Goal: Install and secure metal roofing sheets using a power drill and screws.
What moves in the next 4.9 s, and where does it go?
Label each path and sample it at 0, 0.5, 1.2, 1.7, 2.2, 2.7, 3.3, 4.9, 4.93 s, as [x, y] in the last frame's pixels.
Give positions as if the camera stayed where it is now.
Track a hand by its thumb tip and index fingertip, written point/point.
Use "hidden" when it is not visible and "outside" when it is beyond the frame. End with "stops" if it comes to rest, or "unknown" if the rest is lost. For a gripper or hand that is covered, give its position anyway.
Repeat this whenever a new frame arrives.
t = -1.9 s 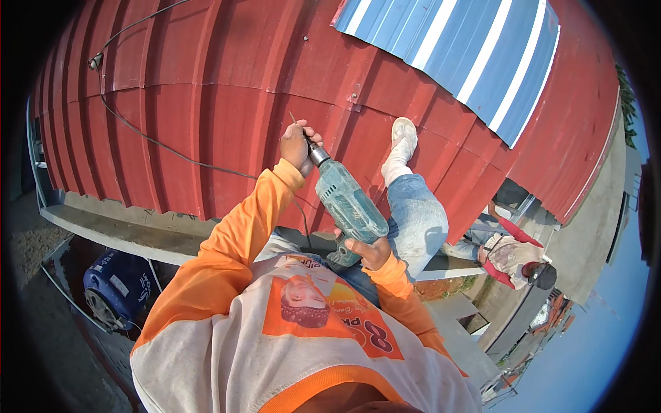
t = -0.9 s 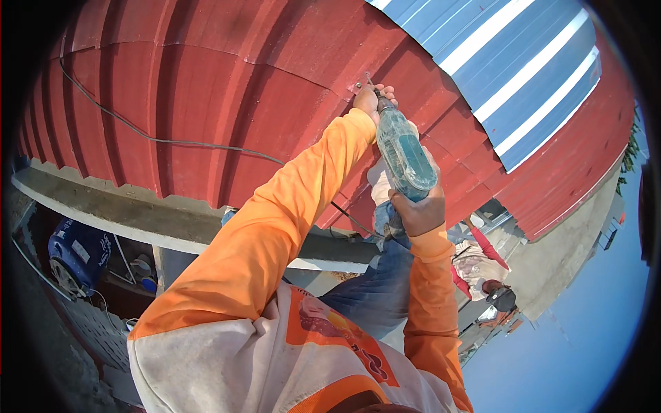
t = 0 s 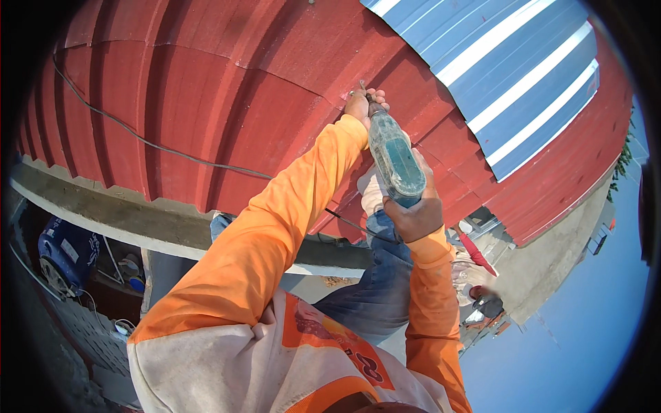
teal corded power drill: [395, 157] [397, 158] [429, 122] [428, 116] [428, 116] [430, 114] [429, 112] stops
left hand: [364, 91]/[371, 91] [366, 92]/[373, 92] [394, 80]/[406, 91] [393, 78]/[404, 88] [392, 78]/[404, 88] [393, 77]/[403, 86] [393, 77]/[403, 85] stops
right hand: [389, 196]/[416, 152] [389, 197]/[416, 155] [414, 154]/[421, 132] [407, 139]/[422, 125] [408, 138]/[419, 124] [410, 133]/[421, 121] [411, 130]/[418, 121] stops

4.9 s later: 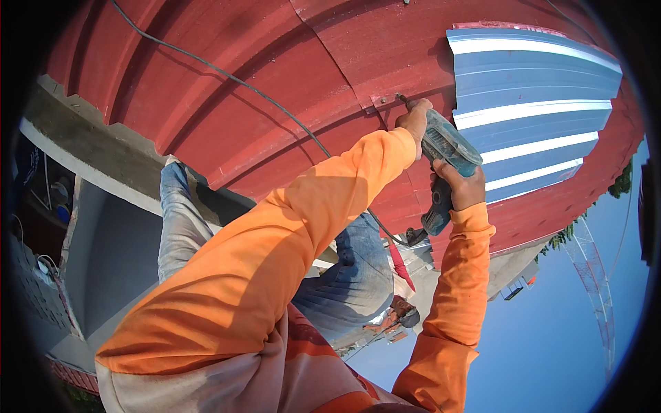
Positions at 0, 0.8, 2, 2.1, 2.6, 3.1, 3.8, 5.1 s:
teal corded power drill: [450, 147] [450, 144] [447, 136] [446, 137] [450, 140] [458, 145] [466, 154] [440, 168]
left hand: [427, 102]/[428, 111] [427, 97]/[429, 108] [420, 93]/[425, 104] [420, 94]/[424, 104] [426, 94]/[428, 105] [433, 99]/[433, 108] [439, 105]/[438, 115] [426, 116]/[427, 129]
right hand: [438, 162]/[440, 155] [441, 159]/[445, 151] [463, 152]/[442, 142] [451, 154]/[443, 143] [447, 153]/[448, 153] [453, 164]/[456, 157] [462, 176]/[459, 164] [428, 195]/[440, 181]

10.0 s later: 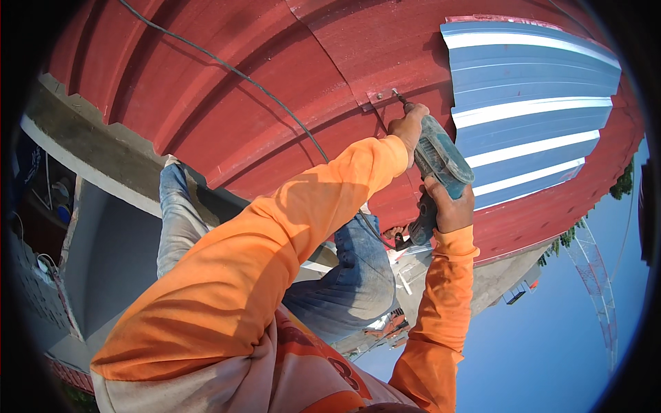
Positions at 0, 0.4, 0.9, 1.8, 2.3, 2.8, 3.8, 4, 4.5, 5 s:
right hand: [428, 179]/[438, 168] [429, 177]/[439, 165] [430, 177]/[440, 164] [432, 173]/[441, 162] [432, 173]/[440, 163] [429, 171]/[438, 160] [425, 165]/[432, 154] [425, 164]/[432, 155] [424, 164]/[433, 155] [428, 173]/[439, 158]

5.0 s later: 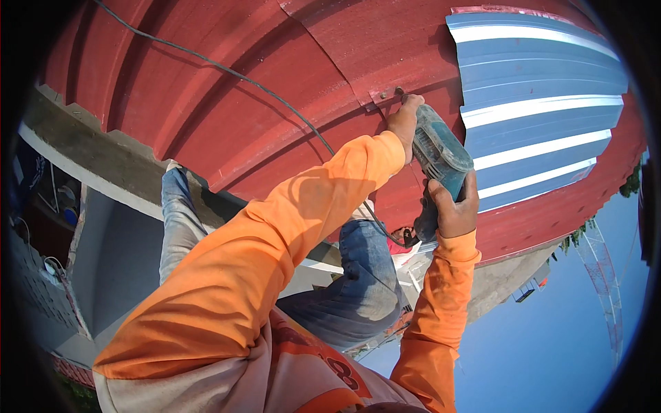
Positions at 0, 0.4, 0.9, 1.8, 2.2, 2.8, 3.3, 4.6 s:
teal corded power drill: [440, 151] [430, 161] [330, 199] [201, 204] [117, 262] [120, 365] outside [71, 166]
left hand: [418, 96]/[422, 108] [410, 105]/[415, 118] [335, 140]/[345, 165] [137, 82]/[198, 102] [70, 184]/[113, 189] unknown
right hand: [434, 181]/[446, 163] [418, 189]/[433, 170] [310, 241]/[362, 189] [231, 340]/[236, 148] [156, 323]/[115, 258] [139, 373]/[161, 397] outside [222, 260]/[221, 257]

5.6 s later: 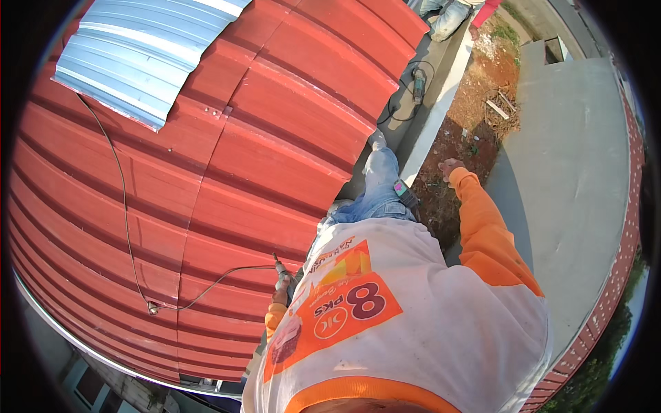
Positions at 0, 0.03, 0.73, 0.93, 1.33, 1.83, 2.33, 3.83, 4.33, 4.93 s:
teal corded power drill: [286, 282] [287, 281] [356, 263] [376, 266] [342, 265] [328, 249] [339, 237] [323, 255] stops
left hand: [281, 270]/[287, 278] [282, 269]/[287, 277] [352, 250]/[352, 277] [363, 252]/[371, 276] [337, 250]/[354, 261] [323, 233]/[339, 237] [335, 226]/[350, 229] [301, 263]/[301, 264] [311, 272]/[314, 273] [314, 267]/[316, 269]
right hand: [437, 163]/[439, 165] [439, 163]/[440, 165] [439, 92]/[441, 93] [407, 61]/[408, 59] [257, 113]/[254, 110] [197, 235]/[183, 238] [186, 224]/[182, 224] [207, 234]/[202, 237] stops

